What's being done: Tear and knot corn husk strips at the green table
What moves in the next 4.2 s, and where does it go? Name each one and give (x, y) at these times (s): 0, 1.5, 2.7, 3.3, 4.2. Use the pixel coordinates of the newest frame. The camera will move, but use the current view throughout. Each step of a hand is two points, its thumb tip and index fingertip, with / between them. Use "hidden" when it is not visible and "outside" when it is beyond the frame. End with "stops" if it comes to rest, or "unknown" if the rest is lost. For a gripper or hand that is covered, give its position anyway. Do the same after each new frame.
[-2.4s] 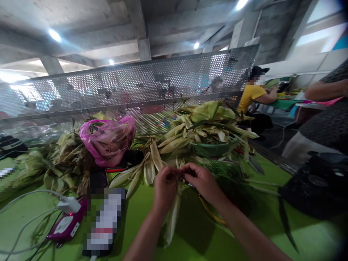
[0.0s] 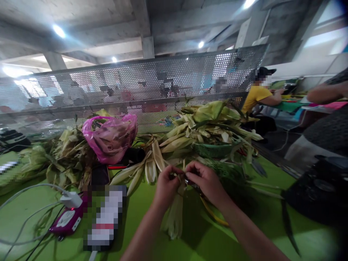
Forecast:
bundle of pale corn husk strips: (178, 197) (184, 184) (184, 190) (180, 189) (187, 190)
left hand: (183, 175)/(182, 174) (173, 162)/(172, 169) (182, 176)/(183, 173) (174, 173)/(175, 170) (182, 173)/(178, 172)
right hand: (187, 174)/(187, 174) (195, 161)/(196, 164) (190, 163)/(190, 168) (183, 172)/(184, 179) (189, 173)/(191, 177)

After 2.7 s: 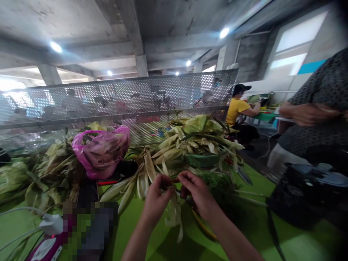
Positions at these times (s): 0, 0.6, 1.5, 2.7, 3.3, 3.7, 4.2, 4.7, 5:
left hand: (172, 189)/(172, 185) (164, 186)/(165, 183) (172, 186)/(168, 185) (169, 184)/(167, 185) (170, 183)/(174, 182) (169, 181)/(169, 183) (172, 182)/(171, 184) (174, 186)/(170, 183) (174, 187)/(169, 184)
right hand: (179, 175)/(179, 180) (172, 185)/(174, 191) (178, 186)/(180, 190) (177, 189)/(179, 195) (178, 186)/(181, 192) (180, 178)/(184, 185) (176, 186)/(172, 181) (177, 184)/(177, 187) (176, 185)/(177, 188)

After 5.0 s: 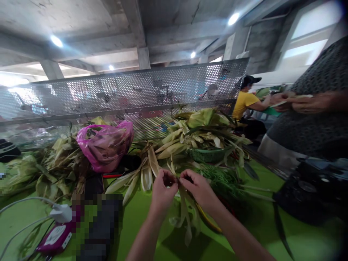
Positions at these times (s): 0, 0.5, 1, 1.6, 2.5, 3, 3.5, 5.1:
bundle of pale corn husk strips: (183, 199) (179, 202) (181, 203) (182, 203) (170, 194) (170, 196) (183, 197) (155, 195)
left hand: (178, 181)/(173, 178) (175, 180)/(179, 179) (181, 181)/(180, 184) (176, 181)/(176, 180) (164, 169)/(163, 172) (164, 170)/(163, 175) (172, 173)/(169, 169) (160, 169)/(159, 172)
right hand: (180, 179)/(181, 182) (180, 180)/(181, 182) (182, 178)/(182, 180) (178, 178)/(181, 181) (179, 177)/(183, 179) (182, 183)/(181, 179) (177, 177)/(177, 178) (217, 212)/(202, 197)

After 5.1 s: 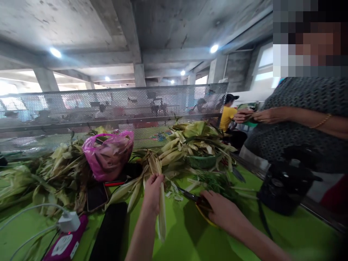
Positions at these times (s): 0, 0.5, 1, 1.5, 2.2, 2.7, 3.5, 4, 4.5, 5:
bundle of pale corn husk strips: (162, 197) (160, 196) (161, 192) (164, 193) (173, 188) (173, 187) (173, 176) (175, 173) (174, 166) (171, 176)
yellow and red handled scissors: (199, 202) (195, 201) (190, 199) (183, 196) (191, 190) (197, 185) stops
left hand: (165, 173)/(163, 177) (160, 172)/(159, 176) (161, 171)/(160, 176) (165, 172)/(163, 176) (167, 173)/(168, 174) (172, 177)/(171, 179) (171, 176)/(172, 184) (175, 178)/(177, 180) (174, 180)/(174, 185) (173, 174)/(174, 178)

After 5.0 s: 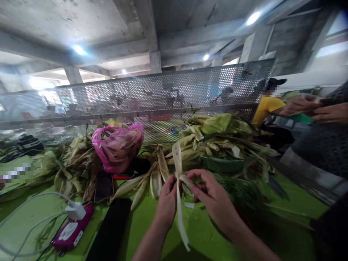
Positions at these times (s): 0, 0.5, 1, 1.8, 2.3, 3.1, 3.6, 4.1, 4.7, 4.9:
bundle of pale corn husk strips: (179, 181) (186, 179) (190, 183) (191, 180) (183, 182) (185, 184) (194, 180) (184, 189) (180, 180) (181, 179)
right hand: (189, 184)/(187, 182) (195, 177)/(192, 171) (191, 179)/(192, 177) (197, 176)/(196, 179) (182, 194)/(179, 199) (192, 183)/(190, 181) (193, 180)/(194, 178) (185, 190)/(181, 191) (192, 178)/(190, 179) (189, 178)/(186, 183)

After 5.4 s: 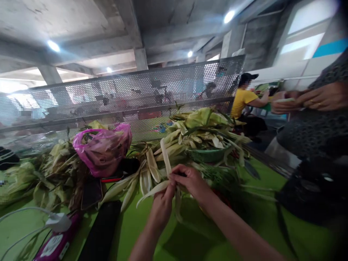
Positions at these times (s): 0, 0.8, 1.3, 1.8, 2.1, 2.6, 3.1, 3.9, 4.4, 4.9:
bundle of pale corn husk strips: (169, 182) (168, 183) (163, 178) (164, 174) (163, 174) (163, 174) (168, 178) (166, 176) (160, 175) (170, 183)
left hand: (177, 182)/(181, 189) (174, 183)/(180, 180) (167, 176)/(173, 182) (166, 176)/(170, 187) (166, 177)/(169, 183) (163, 175)/(166, 177) unknown
right hand: (170, 176)/(171, 179) (171, 178)/(168, 177) (173, 173)/(169, 176) (179, 171)/(177, 168) (171, 182)/(172, 176) (174, 184)/(166, 184) (170, 190)/(164, 190) (170, 179)/(171, 177) (166, 192)/(164, 191) (177, 173)/(177, 172)

